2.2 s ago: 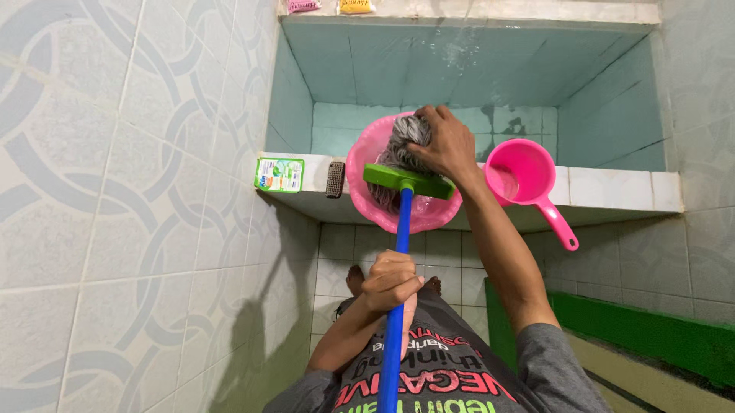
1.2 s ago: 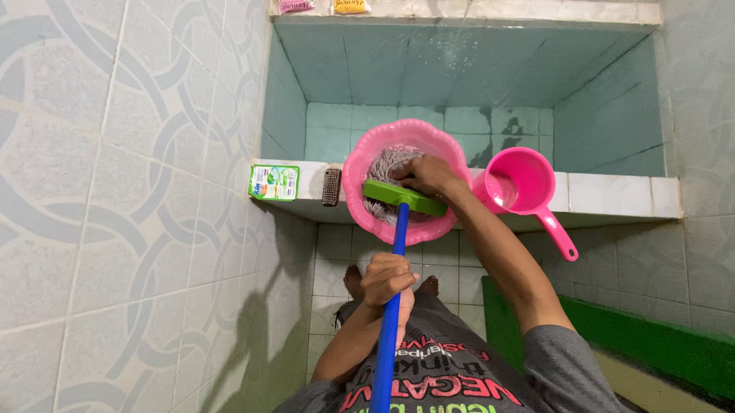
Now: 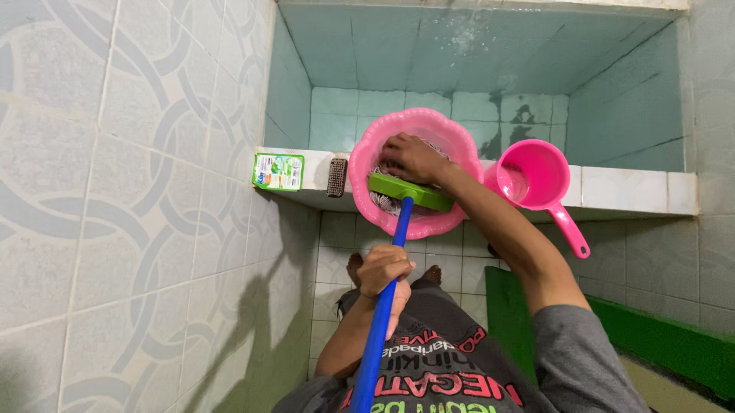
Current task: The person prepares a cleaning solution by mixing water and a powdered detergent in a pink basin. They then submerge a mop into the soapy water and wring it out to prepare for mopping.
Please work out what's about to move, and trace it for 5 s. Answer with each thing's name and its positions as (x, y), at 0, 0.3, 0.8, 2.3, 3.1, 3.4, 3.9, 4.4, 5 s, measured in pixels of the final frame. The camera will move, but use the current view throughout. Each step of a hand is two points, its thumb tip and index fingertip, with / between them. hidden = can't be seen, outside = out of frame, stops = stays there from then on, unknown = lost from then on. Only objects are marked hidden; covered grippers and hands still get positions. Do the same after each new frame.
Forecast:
left hand: (386, 329)/(412, 269) (385, 325)/(405, 261) (373, 277)/(390, 225) (372, 287)/(394, 229) (364, 290)/(388, 228) (364, 267)/(388, 210) (379, 258)/(396, 201) (377, 258)/(391, 204) (352, 255)/(381, 196)
right hand: (386, 172)/(383, 163) (431, 179)/(410, 171) (398, 234)/(392, 225) (399, 174)/(405, 156) (403, 170)/(387, 149) (420, 174)/(408, 149) (400, 228)/(391, 213) (393, 222)/(386, 207) (424, 216)/(426, 206)

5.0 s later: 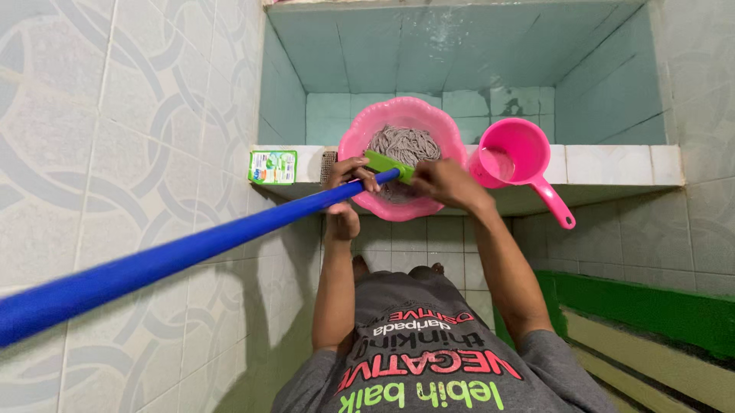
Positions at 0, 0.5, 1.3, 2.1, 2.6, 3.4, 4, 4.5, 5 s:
string mop with blue handle and green head: (386, 176) (387, 180) (392, 193) (406, 210) (406, 202) (404, 205) (398, 196) (405, 213) (408, 219)
left hand: (335, 213)/(364, 162) (377, 239)/(386, 222) (342, 367)/(365, 294) (339, 351)/(397, 300) (346, 158)/(403, 149) (368, 156)/(410, 142) (371, 153)/(403, 143) (388, 154)/(411, 152) (419, 161)/(423, 172)
right hand: (414, 191)/(415, 182) (412, 184)/(412, 157) (449, 148)/(424, 164) (414, 140)/(404, 142) (416, 137)/(401, 135) (422, 130)/(421, 133) (419, 153)/(405, 169) (419, 132)/(401, 126) (434, 104)/(420, 105)

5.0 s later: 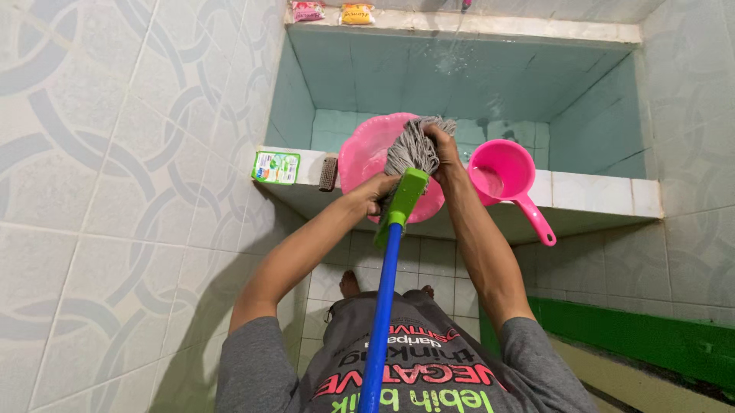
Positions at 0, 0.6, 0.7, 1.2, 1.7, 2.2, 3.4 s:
string mop with blue handle and green head: (395, 232) (374, 228) (372, 227) (365, 227) (360, 226) (356, 225) (367, 264)
left hand: (409, 177)/(412, 188) (408, 189)/(390, 164) (406, 192)/(386, 164) (400, 195)/(384, 161) (394, 191)/(384, 162) (396, 190)/(383, 160) (389, 210)/(344, 180)
right hand: (426, 125)/(413, 125) (411, 131)/(411, 133) (410, 131)/(411, 135) (416, 137)/(413, 143) (418, 135)/(425, 142) (427, 133)/(429, 143) (377, 147)/(375, 148)

